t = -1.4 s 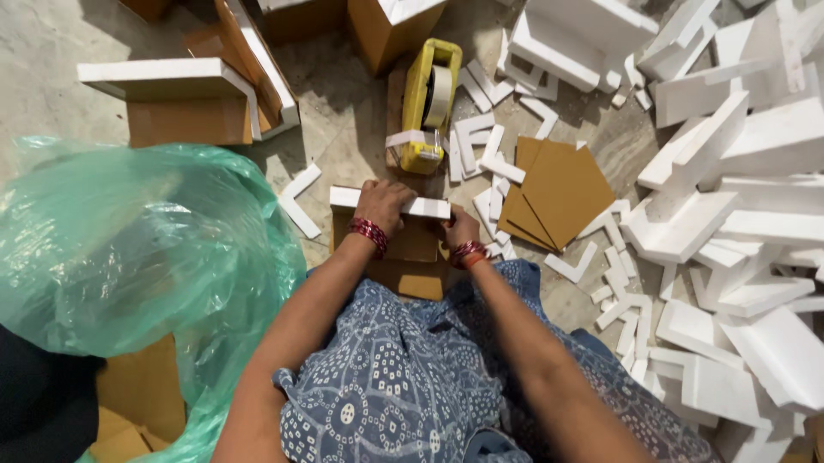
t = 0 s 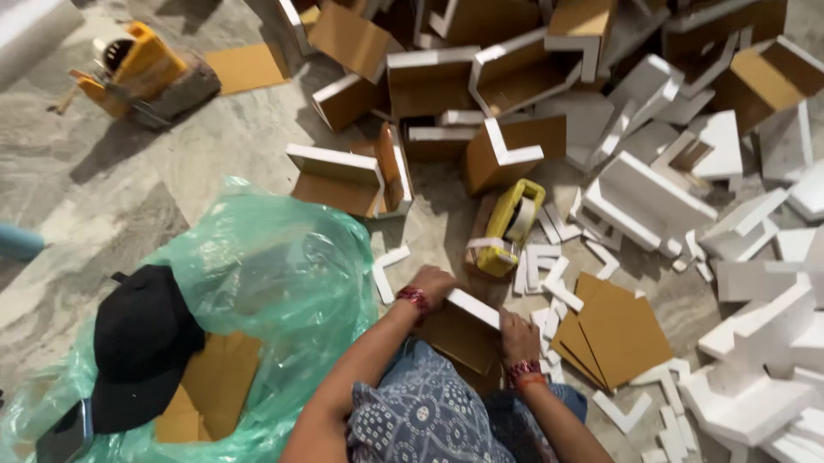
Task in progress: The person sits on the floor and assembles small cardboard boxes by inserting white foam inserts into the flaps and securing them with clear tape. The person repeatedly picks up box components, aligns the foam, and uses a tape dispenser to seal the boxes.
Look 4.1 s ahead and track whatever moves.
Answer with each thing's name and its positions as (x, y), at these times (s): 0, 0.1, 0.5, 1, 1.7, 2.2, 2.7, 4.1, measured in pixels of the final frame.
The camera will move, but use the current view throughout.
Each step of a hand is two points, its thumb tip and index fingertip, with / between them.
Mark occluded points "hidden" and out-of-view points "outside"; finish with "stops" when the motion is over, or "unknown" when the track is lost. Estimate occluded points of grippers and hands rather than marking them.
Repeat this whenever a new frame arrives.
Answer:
cardboard and white foam corner piece: (463, 328) (459, 322) (487, 336) (505, 336) (490, 334) (481, 337) (487, 341) (464, 310)
left hand: (447, 292)/(460, 288) (431, 291)/(444, 278) (461, 306)/(472, 291) (473, 307)/(484, 290) (472, 316)/(473, 300) (464, 313)/(471, 305) (464, 319)/(469, 299) (468, 302)/(480, 289)
right hand: (506, 330)/(503, 309) (501, 327)/(504, 300) (510, 250)/(511, 262) (480, 332)/(476, 333) (494, 312)/(498, 316) (490, 284)/(491, 284) (489, 295)/(487, 295) (550, 323)/(554, 324)

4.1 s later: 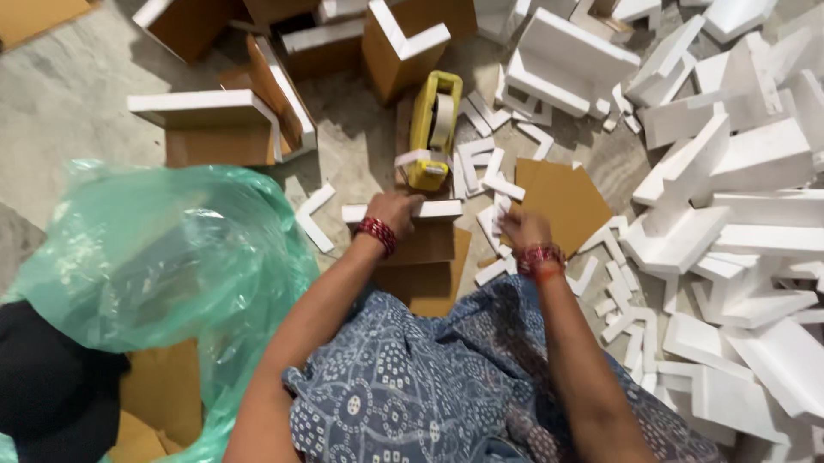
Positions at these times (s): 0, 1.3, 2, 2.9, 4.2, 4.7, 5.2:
cardboard and white foam corner piece: (409, 231) (419, 241) (417, 254) (414, 245) (465, 255) (457, 258) (458, 266)
left hand: (411, 223)/(420, 206) (412, 234)/(427, 214) (420, 228)/(430, 225) (379, 222)/(383, 204) (431, 241)/(431, 222) (426, 238)/(422, 230) (428, 247)/(425, 235)
right hand: (497, 221)/(502, 220) (472, 218)/(474, 214) (446, 225)/(450, 228) (461, 237)/(464, 211) (436, 255)/(434, 253) (437, 197)/(438, 196) (458, 224)/(462, 222)

